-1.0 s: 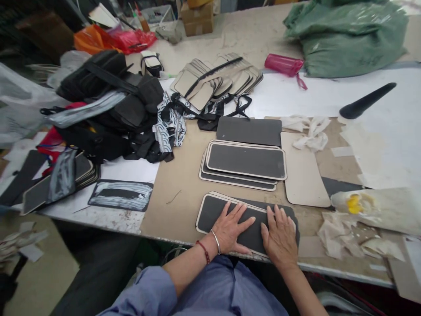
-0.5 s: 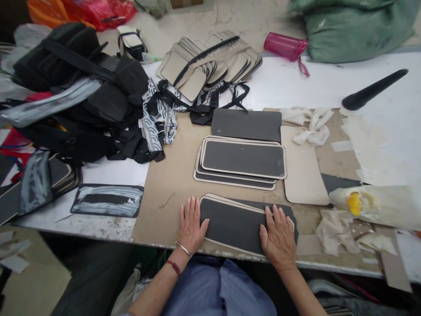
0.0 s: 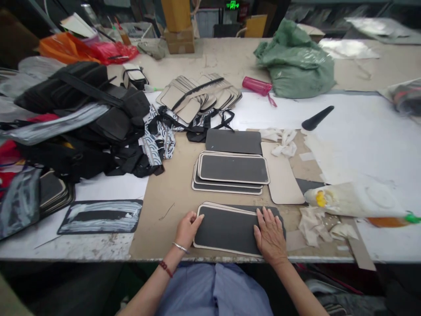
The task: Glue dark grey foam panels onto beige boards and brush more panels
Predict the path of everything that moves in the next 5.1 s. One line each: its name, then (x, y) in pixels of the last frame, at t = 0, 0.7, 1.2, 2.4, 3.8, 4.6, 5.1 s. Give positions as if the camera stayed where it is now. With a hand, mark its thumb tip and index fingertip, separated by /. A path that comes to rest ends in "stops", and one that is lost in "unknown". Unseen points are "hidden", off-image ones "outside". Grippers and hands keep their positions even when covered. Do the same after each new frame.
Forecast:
beige board with dark grey foam panel: (232, 230) (235, 231) (241, 235) (230, 169) stops
dark grey foam panel: (56, 124) (56, 124) (56, 124) (56, 124) (56, 124) (2, 94) (184, 166)
left hand: (202, 216)/(197, 224) (212, 224)/(215, 221) (212, 224)/(217, 219) (204, 194)/(201, 184) unknown
right hand: (256, 226)/(258, 210) (259, 226)/(262, 211) (281, 248)/(282, 251) (279, 178)/(290, 178) (48, 153)/(56, 152) outside (229, 172)/(242, 172)

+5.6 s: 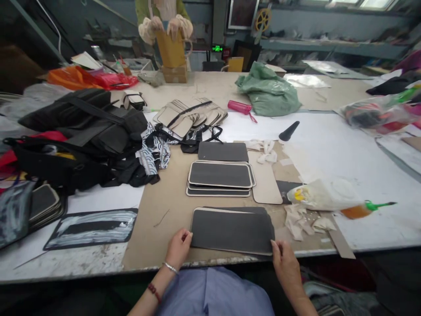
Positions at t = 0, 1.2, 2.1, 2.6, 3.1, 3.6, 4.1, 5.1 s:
left hand: (192, 233)/(190, 241) (192, 232)/(192, 238) (194, 232)/(192, 240) (196, 232)/(192, 239) (193, 233)/(191, 239) (203, 232)/(202, 227) (234, 231)/(233, 213) (213, 216)/(212, 201)
right hand: (273, 244)/(274, 247) (267, 240)/(271, 248) (269, 241)/(271, 247) (269, 241)/(270, 246) (268, 241)/(271, 247) (268, 241)/(270, 246) (276, 239)/(276, 246) (242, 224)/(244, 208)

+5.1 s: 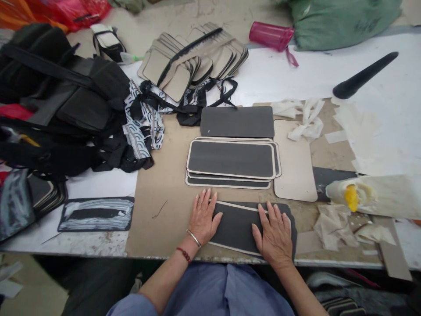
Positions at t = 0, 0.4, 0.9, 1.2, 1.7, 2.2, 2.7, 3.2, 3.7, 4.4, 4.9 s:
dark grey foam panel: (241, 228) (235, 230) (239, 229) (240, 230) (243, 243) (223, 275) (177, 271) (157, 274) (179, 281) (211, 280) (226, 252)
beige board: (241, 228) (235, 227) (240, 225) (240, 226) (244, 236) (228, 252) (194, 247) (180, 247) (194, 254) (216, 253) (223, 235)
left hand: (219, 212)/(217, 194) (196, 206)/(196, 197) (202, 207)/(204, 212) (201, 207)/(204, 212) (207, 220)/(209, 227) (184, 263)/(198, 228) (151, 240)/(170, 213) (131, 270)/(161, 217) (157, 253)/(174, 212) (195, 252)/(189, 209) (198, 225)/(198, 211)
right hand: (255, 224)/(259, 206) (256, 224)/(262, 206) (256, 223)/(261, 207) (256, 223)/(262, 207) (244, 224)/(247, 206) (238, 232)/(240, 235) (188, 240)/(197, 232) (179, 229)/(186, 228) (187, 229)/(203, 234) (211, 228)/(229, 239) (259, 243)/(265, 243)

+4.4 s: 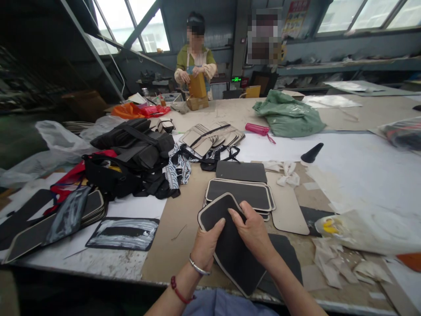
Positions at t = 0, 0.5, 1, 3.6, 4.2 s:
dark grey foam panel: (232, 243) (240, 234) (222, 233) (232, 215) (237, 190)
beige board: (232, 243) (240, 234) (222, 233) (232, 215) (237, 190)
left hand: (224, 219)/(217, 206) (222, 216)/(221, 210) (197, 215)/(198, 210) (194, 205)/(199, 210) (212, 183)/(212, 187)
right hand: (232, 210)/(240, 218) (257, 221)/(262, 231) (260, 245)/(253, 240) (265, 211)/(270, 220) (270, 189)/(278, 200)

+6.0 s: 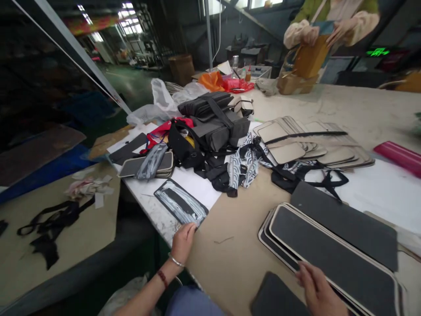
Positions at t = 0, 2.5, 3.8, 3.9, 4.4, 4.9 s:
dark grey foam panel: (181, 203) (194, 171) (187, 210) (204, 216) (213, 240) (211, 236)
beige board: (405, 259) outside (209, 244) stops
left hand: (197, 227)/(199, 227) (179, 191)/(176, 191) (116, 224)/(118, 231) (136, 223)/(137, 228) (177, 222)/(178, 226) (181, 220)/(180, 226)

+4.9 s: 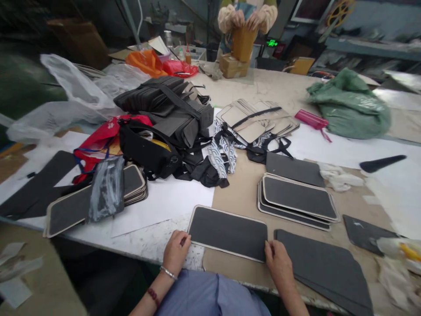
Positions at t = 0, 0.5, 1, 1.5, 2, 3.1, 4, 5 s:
left hand: (189, 236)/(190, 242) (191, 237)/(190, 243) (187, 237)/(189, 242) (188, 236)/(188, 242) (188, 236)/(188, 242) (211, 231)/(210, 214) (211, 230)/(210, 213) (195, 218)/(195, 220)
right hand: (267, 243)/(268, 250) (267, 242)/(266, 246) (266, 240)/(265, 245) (265, 240)/(266, 245) (265, 240)/(266, 245) (266, 242)/(266, 246) (224, 235)/(227, 215) (260, 231)/(267, 226)

